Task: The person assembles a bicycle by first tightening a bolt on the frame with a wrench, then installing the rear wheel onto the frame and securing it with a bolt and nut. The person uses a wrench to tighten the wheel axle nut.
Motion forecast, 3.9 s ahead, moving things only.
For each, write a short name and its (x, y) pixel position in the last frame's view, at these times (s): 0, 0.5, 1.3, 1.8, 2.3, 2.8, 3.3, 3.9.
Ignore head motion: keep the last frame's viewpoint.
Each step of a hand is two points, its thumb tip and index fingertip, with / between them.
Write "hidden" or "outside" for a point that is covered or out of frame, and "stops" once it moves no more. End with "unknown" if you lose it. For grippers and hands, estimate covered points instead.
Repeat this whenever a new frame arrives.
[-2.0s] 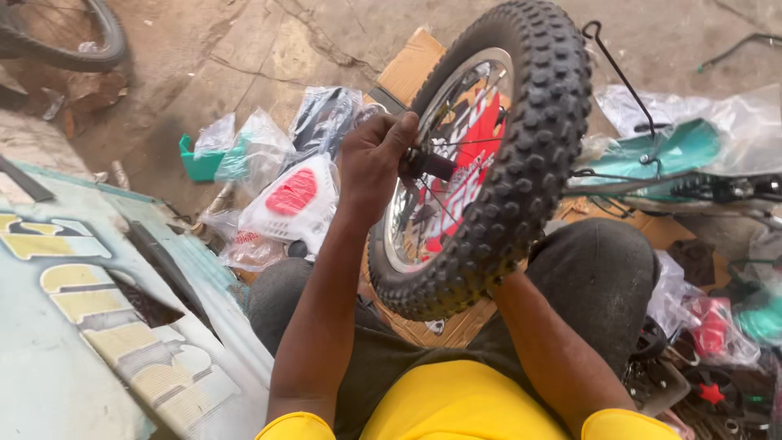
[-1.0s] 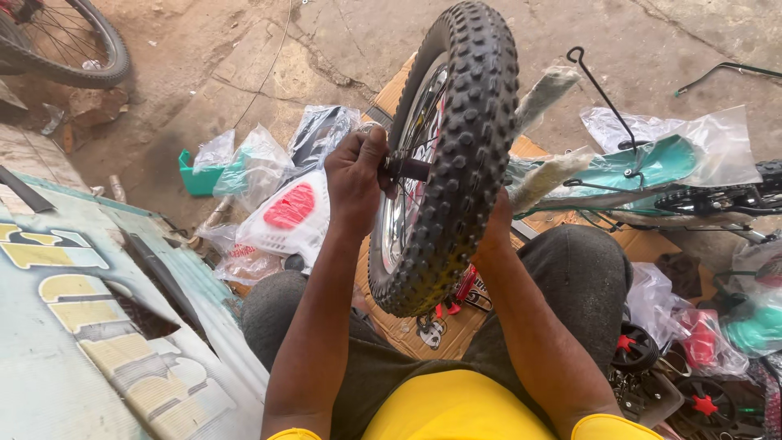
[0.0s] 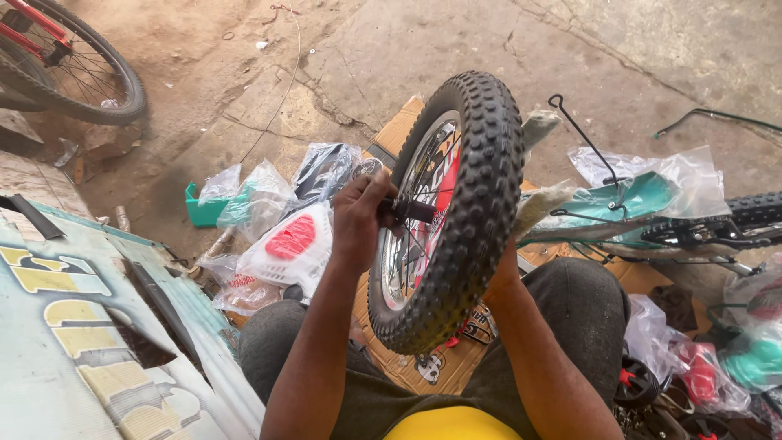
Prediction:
bicycle wheel with knobby black tire: (445, 213) (447, 211) (452, 214) (445, 212) (445, 211) (436, 211) (427, 215) (427, 219)
left hand: (383, 175)/(392, 192) (387, 184)/(394, 193) (379, 178)/(387, 193) (392, 196)/(394, 185) (367, 191)/(376, 180) (360, 193)/(372, 185) (373, 188)/(376, 218) (359, 190)/(362, 219)
right hand: (495, 207)/(464, 207) (504, 212)/(470, 209) (496, 211)/(466, 215) (473, 202)/(447, 205) (477, 204)/(453, 205) (473, 209)/(452, 209) (440, 225)/(436, 228) (461, 226)/(436, 221)

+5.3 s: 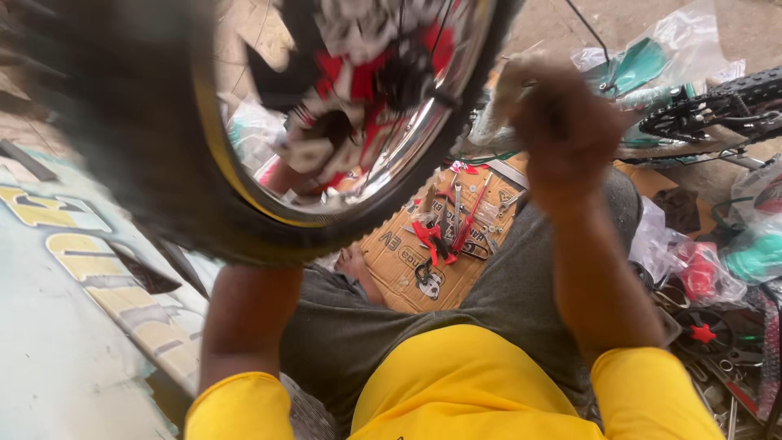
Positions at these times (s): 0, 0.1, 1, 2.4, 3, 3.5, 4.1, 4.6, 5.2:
bicycle wheel with knobby black tire: (293, 86) (286, 68) (522, 75) (498, 51) (510, 54) (521, 61) (510, 74) (520, 46) outside
left hand: (296, 54)/(318, 93) (291, 38)/(311, 81) outside/(456, 27) (510, 35)/(505, 70) (522, 30)/(520, 69) (514, 33)/(511, 74) (498, 15)/(507, 57) outside (463, 20)/(476, 27)
right hand: (503, 96)/(512, 70) (551, 48)/(554, 18) (556, 91)/(539, 95) (555, 77)/(554, 101) (548, 109)/(556, 104) (536, 115)/(548, 112) (641, 180)/(640, 162) unknown

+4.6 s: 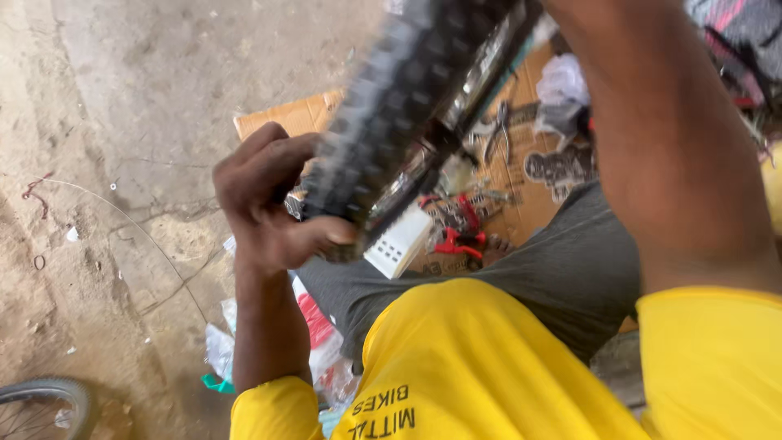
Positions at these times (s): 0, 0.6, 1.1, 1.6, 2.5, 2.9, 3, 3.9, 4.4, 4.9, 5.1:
bicycle wheel with knobby black tire: (413, 118) (423, 104) stops
small metal axle nut: hidden hidden (475, 144) (476, 150) hidden hidden hidden hidden hidden (572, 99) (568, 102)
left hand: (344, 230)/(324, 141) (315, 111)/(325, 101) (381, 77)/(381, 61) (377, 84)/(376, 75) (369, 94)/(375, 81) (378, 95)/(383, 82) (379, 93)/(384, 83) (522, 163)/(545, 124) (557, 85)/(560, 77) (569, 87)/(568, 80) (565, 98)/(564, 97)

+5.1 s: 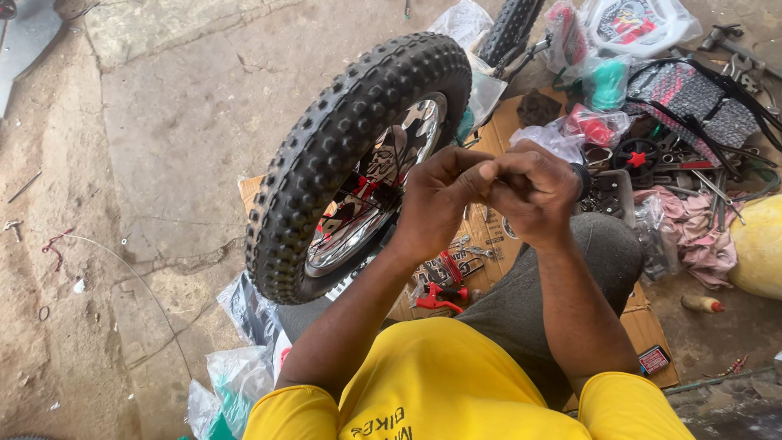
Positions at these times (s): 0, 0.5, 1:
small metal axle nut: (496, 171) (462, 193) (434, 216)
left hand: (488, 168)/(493, 167) (473, 209)/(464, 200) (440, 229)/(429, 227)
right hand: (485, 179)/(494, 167) (466, 213)/(470, 188) (440, 234)/(442, 215)

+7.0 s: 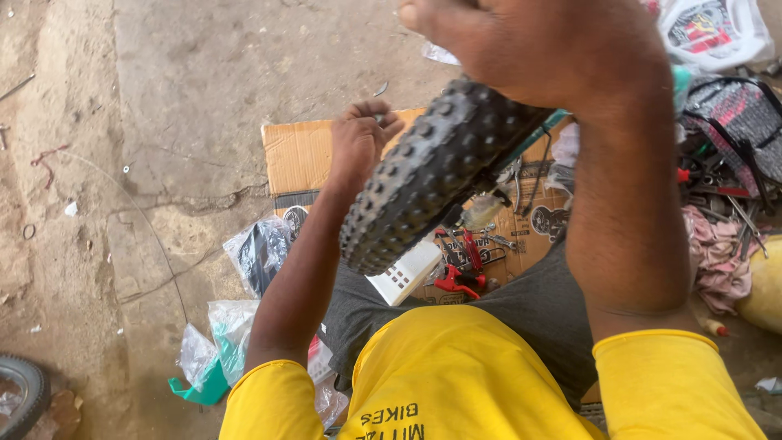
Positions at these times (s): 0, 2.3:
left hand: (381, 128)/(386, 105) (411, 118)/(420, 106)

